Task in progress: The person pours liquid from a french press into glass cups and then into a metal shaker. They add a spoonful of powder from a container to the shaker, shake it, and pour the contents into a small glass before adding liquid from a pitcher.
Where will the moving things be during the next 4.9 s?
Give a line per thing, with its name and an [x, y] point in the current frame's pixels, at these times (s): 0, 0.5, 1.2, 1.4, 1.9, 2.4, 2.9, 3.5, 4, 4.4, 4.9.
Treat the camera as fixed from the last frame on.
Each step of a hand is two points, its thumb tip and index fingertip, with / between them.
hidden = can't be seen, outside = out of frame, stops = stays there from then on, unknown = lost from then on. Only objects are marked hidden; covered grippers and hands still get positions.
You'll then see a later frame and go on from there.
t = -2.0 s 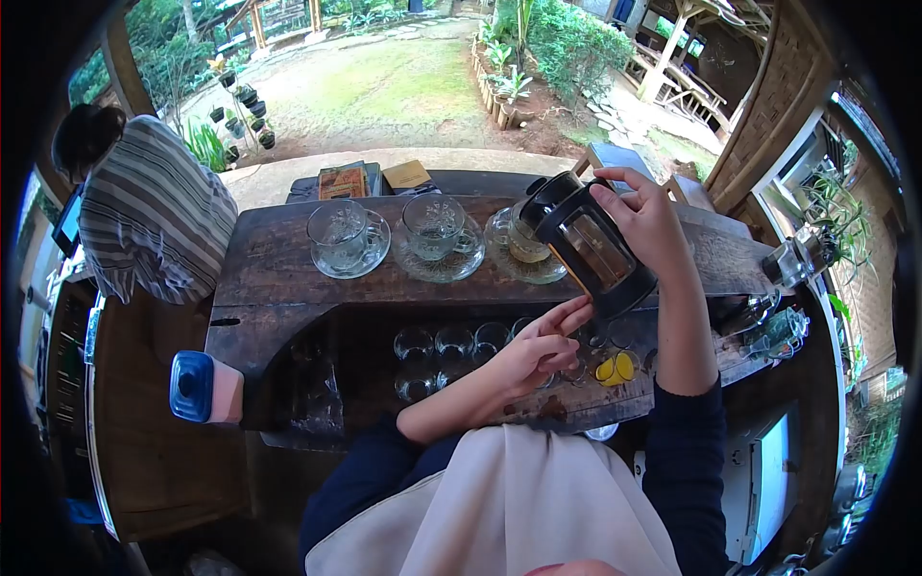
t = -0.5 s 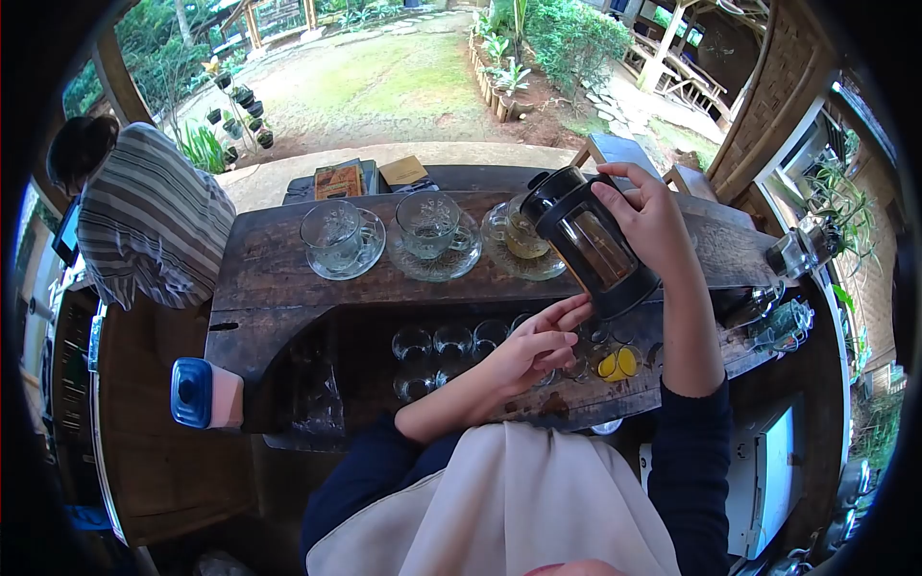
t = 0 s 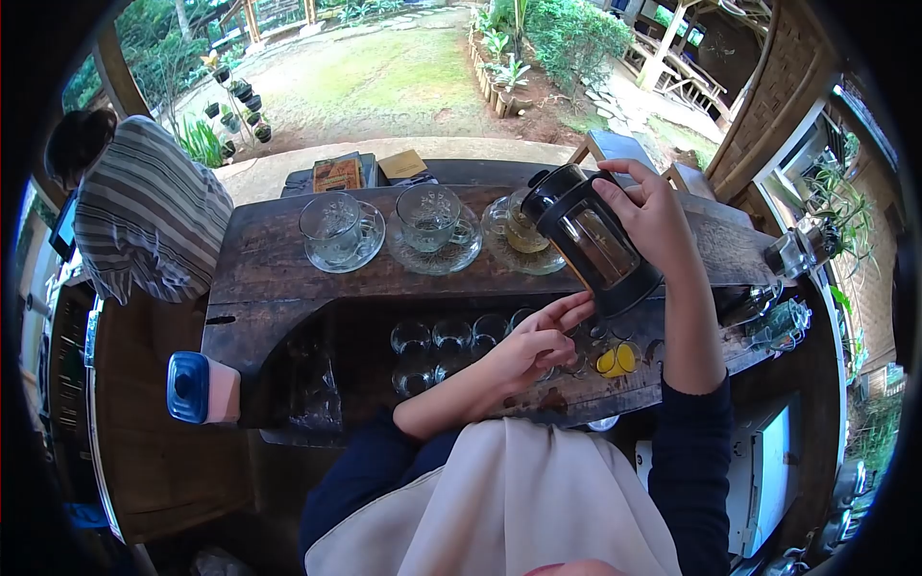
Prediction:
black-framed glass French press: [592, 242] [596, 246] [594, 252] [589, 244] [523, 238] [493, 233] [486, 228] stops
left hand: [565, 347]/[588, 296] [565, 352]/[586, 295] [565, 342]/[564, 282] [547, 331]/[538, 265] [542, 347]/[503, 291] [526, 340]/[490, 284] [517, 331]/[488, 280] [514, 337]/[494, 284] [507, 328]/[487, 277] [498, 324]/[486, 276] [470, 313]/[456, 236]
right hand: [599, 185]/[603, 173] [622, 192]/[622, 182] [636, 212]/[637, 199] [645, 214]/[647, 197] [558, 190]/[560, 171] [502, 176]/[506, 160] [481, 167]/[486, 150] [474, 165]/[480, 149] [469, 164]/[477, 146] stops

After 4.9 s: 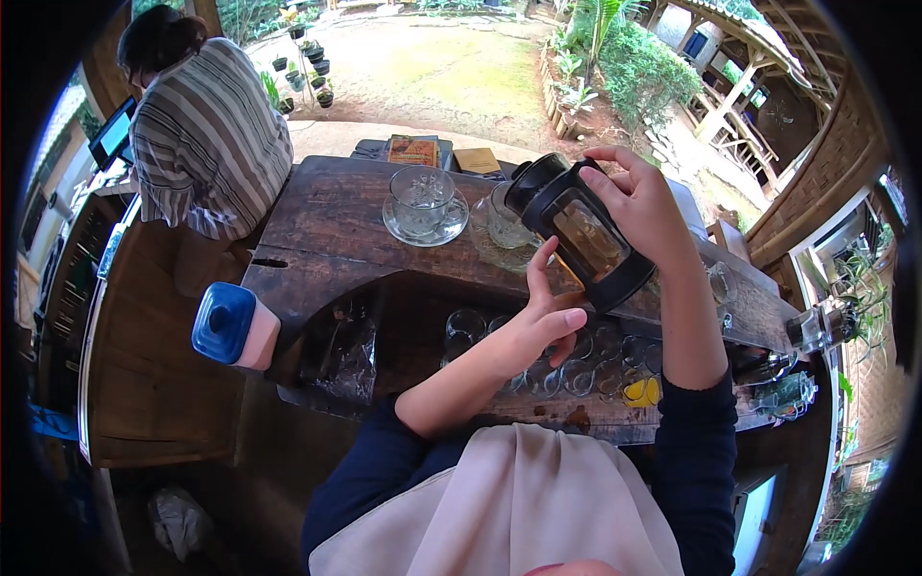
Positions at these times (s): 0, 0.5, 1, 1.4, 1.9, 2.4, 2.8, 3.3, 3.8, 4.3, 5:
black-framed glass French press: [581, 233] [578, 232] [578, 230] [578, 227] [577, 213] [574, 214] stops
left hand: [576, 310]/[555, 239] [568, 292]/[542, 235] [568, 288]/[542, 234] [582, 302]/[537, 250] [577, 288]/[572, 259] [584, 288]/[593, 275] [579, 288]/[596, 274] [579, 290]/[595, 274] [577, 293]/[593, 272] [578, 300]/[594, 275] [568, 284]/[594, 271]
right hand: [585, 175]/[589, 162] [583, 174]/[589, 161] [582, 171]/[587, 158] [579, 166]/[585, 156] [575, 145]/[577, 138] [566, 153]/[569, 144] [561, 152]/[564, 144] [555, 153]/[559, 145] [550, 150]/[553, 143] [554, 153]/[559, 144] [559, 146]/[562, 138]

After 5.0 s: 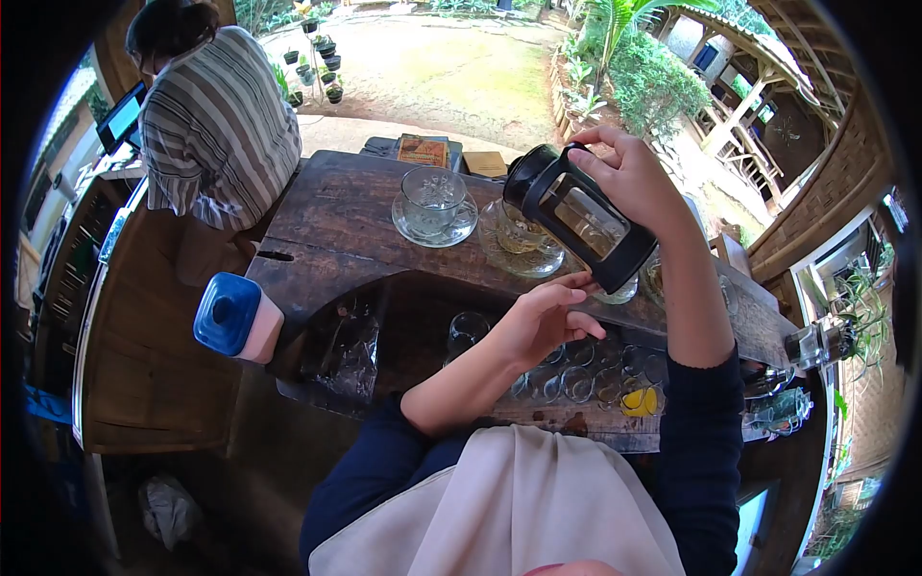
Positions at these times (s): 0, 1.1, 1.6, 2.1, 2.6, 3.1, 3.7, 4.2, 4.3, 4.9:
black-framed glass French press: [581, 219] [586, 216] [589, 213] [550, 197] [514, 191] [507, 191] [498, 191] [487, 188] [486, 189] [477, 186]
left hand: [576, 292]/[601, 280] [585, 296]/[597, 278] [583, 313]/[577, 273] [577, 318]/[566, 273] [547, 280]/[541, 284] [546, 278]/[539, 283] [544, 273]/[536, 281] [540, 268]/[534, 277] [540, 269]/[534, 276] [533, 265]/[533, 269]
right hand: [573, 154]/[577, 146] [583, 151]/[586, 141] [624, 162]/[623, 152] [578, 136]/[578, 124] [512, 123]/[515, 113] [496, 124]/[501, 115] [478, 126]/[485, 116] [464, 124]/[472, 114] [462, 124]/[470, 115] [449, 122]/[457, 113]

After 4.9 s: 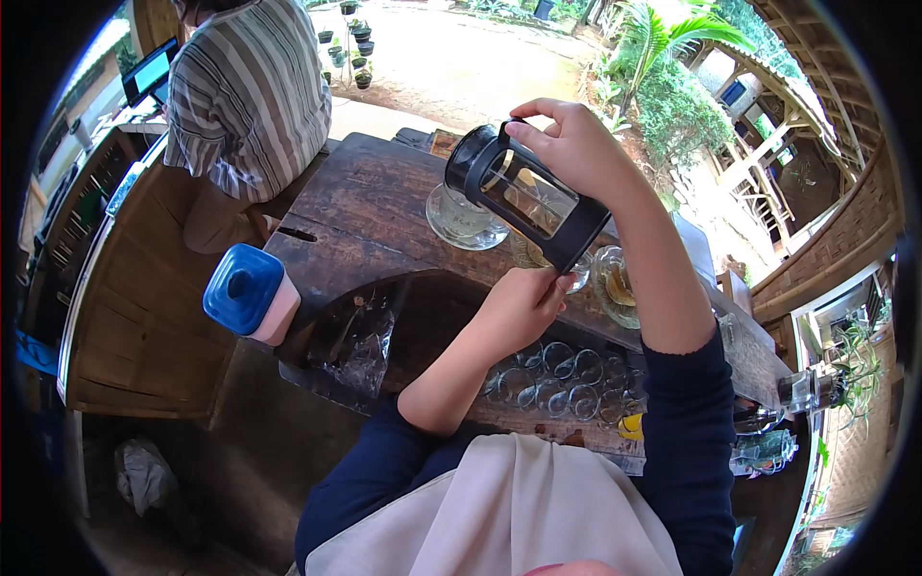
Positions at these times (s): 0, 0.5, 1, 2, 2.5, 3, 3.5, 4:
right hand: [511, 128]/[516, 119] [510, 131]/[518, 125] [504, 130]/[510, 120] [497, 128]/[507, 121] stops

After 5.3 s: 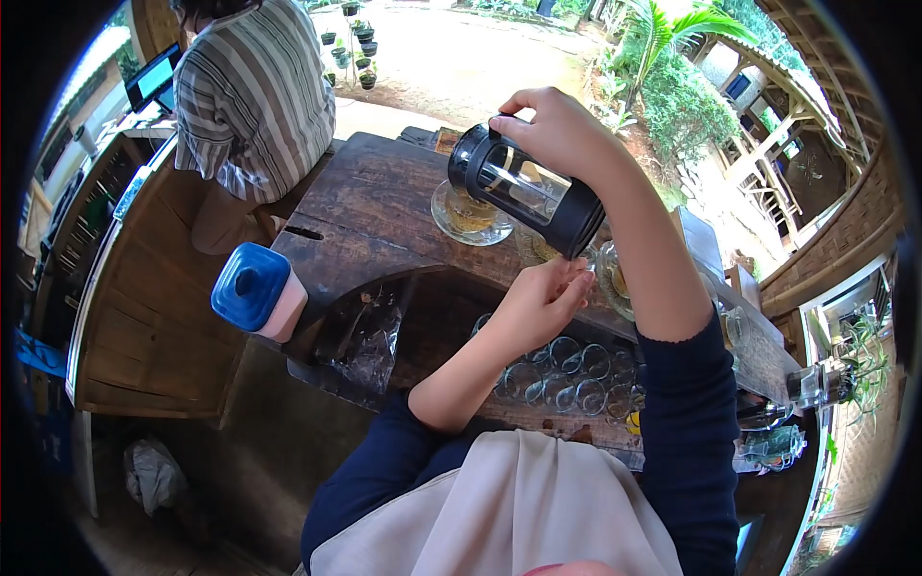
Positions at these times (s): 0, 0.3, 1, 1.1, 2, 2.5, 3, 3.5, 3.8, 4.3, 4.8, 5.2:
black-framed glass French press: [526, 189] [525, 189] [534, 184] [535, 182] [549, 175] [561, 180] [697, 246] [751, 351] [758, 376] [774, 364] [777, 353] [777, 350]
left hand: [586, 279]/[579, 269] [586, 280]/[579, 270] [589, 282]/[582, 273] [589, 281]/[582, 271] [577, 275]/[563, 270] [526, 265]/[524, 260] [586, 308]/[593, 292] [548, 368]/[567, 359] [588, 371]/[603, 366] [634, 377]/[646, 372] stops
right hand: [492, 125]/[504, 119] [493, 126]/[505, 120] [513, 120]/[521, 115] [517, 117]/[525, 114] [560, 110]/[571, 113] [619, 146]/[609, 162] [755, 252]/[741, 254] [789, 363]/[783, 360] [792, 378]/[788, 379] [794, 344]/[795, 340] [786, 323]/[787, 316] [783, 319]/[785, 311]

